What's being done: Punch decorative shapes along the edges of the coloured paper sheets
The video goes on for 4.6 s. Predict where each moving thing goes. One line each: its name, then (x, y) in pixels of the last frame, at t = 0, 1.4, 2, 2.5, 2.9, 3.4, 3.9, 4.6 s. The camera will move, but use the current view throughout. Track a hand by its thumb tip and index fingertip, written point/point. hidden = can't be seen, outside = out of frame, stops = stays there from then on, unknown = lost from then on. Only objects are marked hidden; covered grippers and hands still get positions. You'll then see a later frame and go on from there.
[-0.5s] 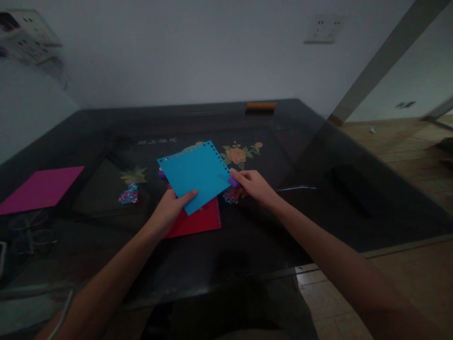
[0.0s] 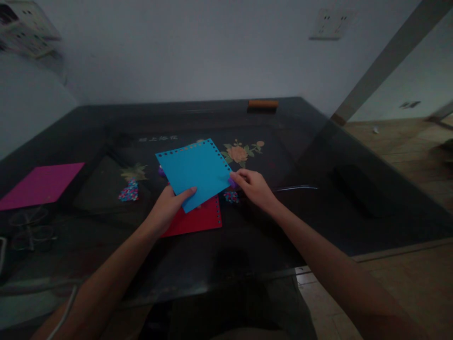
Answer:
blue paper sheet with punched edges: (195, 174) (200, 175) (205, 177) (207, 179) (206, 174) (208, 174) (200, 169) (197, 167)
small purple craft punch: (233, 179) (239, 176) (238, 177) (237, 180) (238, 178) (241, 174) (240, 179) (241, 178)
left hand: (197, 187)/(193, 179) (208, 195)/(199, 180) (209, 199)/(206, 192) (209, 198)/(204, 187) (202, 194)/(195, 205) (200, 192)/(196, 199) (198, 191)/(197, 193) (198, 189)/(194, 197)
right hand: (229, 174)/(234, 186) (233, 182)/(239, 173) (235, 182)/(236, 177) (235, 185)/(237, 181) (237, 182)/(238, 177) (238, 179)/(243, 174) (240, 182)/(240, 178) (242, 180)/(241, 177)

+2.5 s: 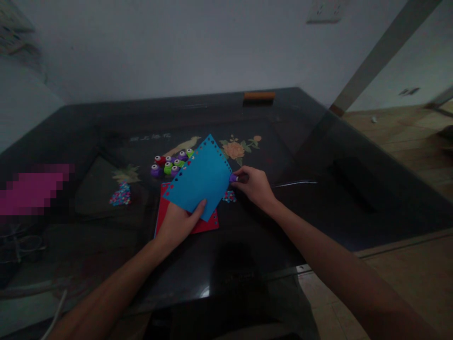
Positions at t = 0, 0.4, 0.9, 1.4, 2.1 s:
blue paper sheet with punched edges: (202, 179) (200, 174) (203, 173) (193, 169) (190, 166)
left hand: (204, 199)/(199, 188) (196, 195)/(190, 206) (194, 194)/(191, 201) (193, 192)/(192, 194) (192, 190)/(189, 199)
right hand: (232, 184)/(234, 179) (233, 181)/(235, 176) stops

